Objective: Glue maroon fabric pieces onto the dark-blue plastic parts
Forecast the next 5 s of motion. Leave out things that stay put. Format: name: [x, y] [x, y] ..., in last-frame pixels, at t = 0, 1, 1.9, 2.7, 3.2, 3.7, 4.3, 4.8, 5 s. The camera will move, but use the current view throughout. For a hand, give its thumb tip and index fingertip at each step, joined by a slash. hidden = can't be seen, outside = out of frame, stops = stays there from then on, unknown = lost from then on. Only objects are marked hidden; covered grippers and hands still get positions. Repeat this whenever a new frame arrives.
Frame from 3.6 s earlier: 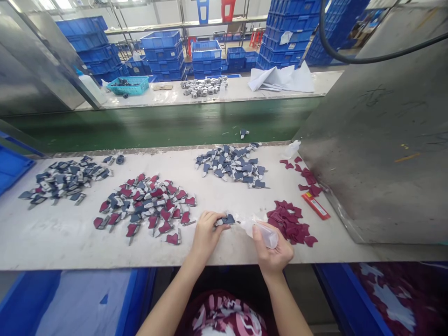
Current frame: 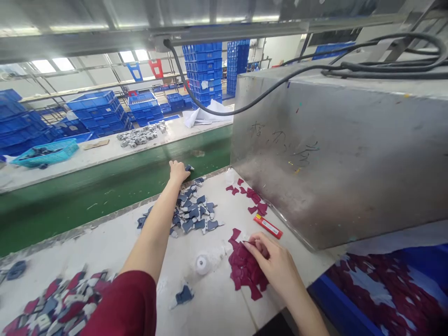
dark-blue and white plastic part: [184, 295] [184, 295] [188, 311] outside outside outside outside outside outside
maroon fabric piece: hidden hidden [192, 335] outside outside outside outside outside outside

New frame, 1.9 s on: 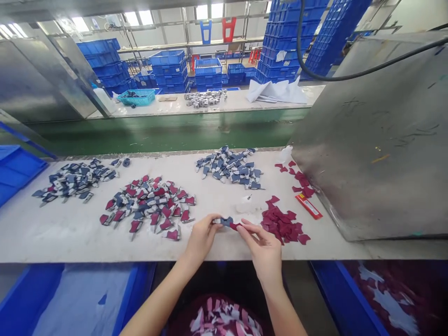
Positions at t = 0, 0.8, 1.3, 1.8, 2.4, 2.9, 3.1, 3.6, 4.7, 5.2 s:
dark-blue and white plastic part: [225, 222] [239, 235] [242, 239] [243, 236] [241, 234] [238, 227] [231, 231] [228, 237] [194, 227] hidden
maroon fabric piece: [236, 226] [242, 242] [243, 247] [245, 244] [240, 237] [236, 232] [233, 226] [230, 235] [191, 231] hidden
pile of maroon-covered plastic parts: [148, 204] [148, 204] [148, 204] [148, 204] [148, 204] [148, 204] [148, 204] [148, 204] [148, 204] [159, 207]
left hand: [221, 222]/[225, 218] [238, 244]/[234, 234] [242, 248]/[237, 237] [241, 245]/[237, 236] [239, 243]/[235, 236] [234, 236]/[237, 223] [227, 231]/[232, 220] [228, 239]/[231, 236] [193, 232]/[191, 226] [148, 182]/[141, 173]
right hand: [240, 226]/[240, 227] [245, 246]/[245, 247] [246, 246]/[242, 236] [247, 241]/[243, 229] [242, 236]/[238, 224] [240, 228]/[234, 219] [234, 231]/[237, 214] [239, 237]/[227, 243] [196, 227]/[192, 221] [163, 237]/[169, 199]

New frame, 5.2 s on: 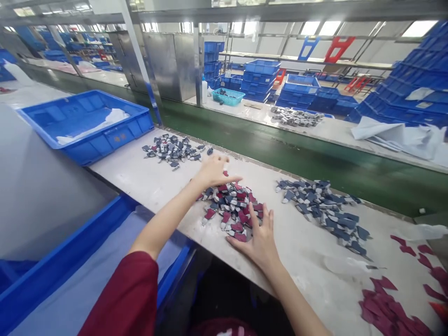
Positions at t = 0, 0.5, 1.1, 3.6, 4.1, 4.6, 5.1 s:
translucent glue bottle: [344, 266] [344, 266] hidden hidden hidden [304, 247] [277, 249]
pile of maroon-covered plastic parts: [232, 205] [205, 203] [109, 256] hidden hidden hidden hidden
dark-blue and white plastic part: hidden hidden hidden [312, 159] [312, 159] [312, 159] [286, 156]
left hand: [237, 179]/[229, 166] [213, 193]/[217, 189] [122, 245]/[130, 238] unknown
right hand: [228, 237]/[249, 204] [201, 229]/[216, 201] [167, 227]/[165, 207] unknown

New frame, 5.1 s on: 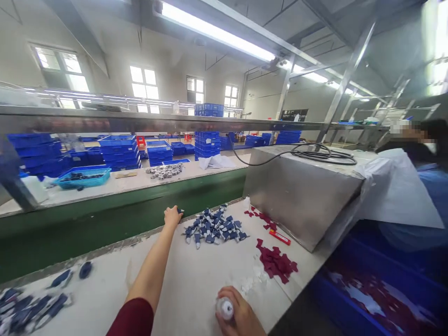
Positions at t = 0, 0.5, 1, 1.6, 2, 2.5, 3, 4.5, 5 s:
translucent glue bottle: [225, 307] [237, 285] [231, 292] [227, 298] [227, 297] [227, 296] [232, 306] [224, 305] [234, 298]
dark-blue and white plastic part: [180, 212] [182, 293] [196, 315] [199, 317] stops
left hand: [184, 210]/[180, 206] [180, 274]/[180, 293] [194, 326]/[194, 314] [194, 324]/[198, 311] [194, 324]/[199, 310] [194, 325]/[198, 311] stops
right hand: [221, 313]/[215, 297] [231, 285]/[234, 284] [230, 290]/[225, 292] [219, 294]/[221, 303] [219, 293]/[220, 301] [220, 291]/[220, 300] [223, 302]/[224, 308] [216, 298]/[219, 307] [226, 291]/[230, 299]

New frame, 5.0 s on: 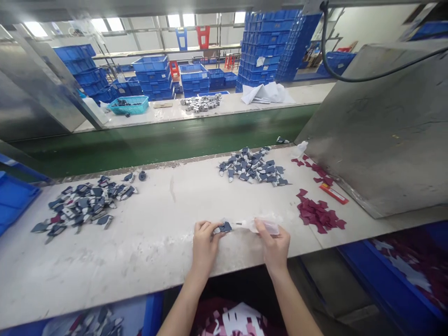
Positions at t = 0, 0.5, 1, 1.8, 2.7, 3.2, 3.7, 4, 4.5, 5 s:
translucent glue bottle: [263, 227] [234, 197] stops
dark-blue and white plastic part: [224, 228] [223, 225] [222, 224] [227, 229] [236, 241] [236, 242] [234, 242] [232, 238] [225, 245] [222, 246]
maroon fabric piece: hidden hidden hidden [231, 229] [236, 241] [239, 250] [235, 247] [233, 245] [225, 241] [224, 245]
left hand: [220, 230]/[224, 225] [224, 228]/[222, 223] [222, 228]/[220, 222] [235, 239]/[229, 226] [241, 252]/[237, 238] [244, 256]/[239, 241] [241, 253]/[235, 239] [234, 252]/[231, 234] [221, 250]/[225, 233] [223, 252]/[227, 241]
right hand: [255, 219]/[256, 225] [227, 203]/[234, 190] [312, 192]/[314, 195] [238, 229]/[237, 234] [241, 247]/[237, 236] [242, 244]/[237, 234] [239, 245]/[234, 233] [234, 242]/[230, 231] [230, 243]/[226, 239] [229, 244]/[220, 247]

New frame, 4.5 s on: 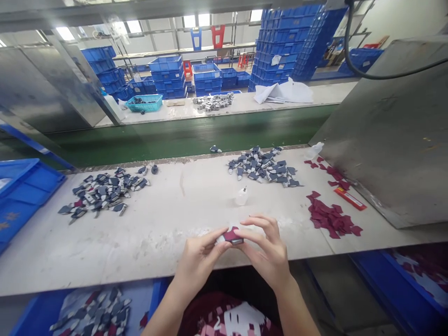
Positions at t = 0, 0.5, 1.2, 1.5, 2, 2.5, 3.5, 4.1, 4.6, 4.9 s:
translucent glue bottle: [242, 197] [242, 197] [242, 197] [242, 197] [242, 197] [242, 197] [271, 233] [251, 233] [255, 235] [258, 240]
dark-blue and white plastic part: [232, 238] [228, 239] [223, 218] [229, 220] [217, 224] [191, 218] stops
maroon fabric piece: [232, 234] [231, 238] [223, 221] [232, 222] [218, 227] [191, 215] stops
dark-blue and white plastic part: [215, 149] [215, 149] [215, 149] [189, 151] [188, 164] [167, 220] [221, 228] stops
left hand: [228, 242]/[232, 227] [230, 244]/[234, 235] [214, 207]/[217, 202] [190, 155]/[195, 150] [187, 165]/[190, 162] [168, 222]/[167, 220] [218, 234]/[220, 225] [220, 233]/[221, 229] stops
right hand: [237, 236]/[233, 231] [236, 238]/[227, 239] [225, 221]/[220, 206] [233, 219]/[230, 206] [215, 222]/[213, 213] [195, 218]/[190, 210] [251, 223]/[259, 212] [239, 227]/[236, 222] [242, 227]/[240, 222] [246, 230]/[242, 227]

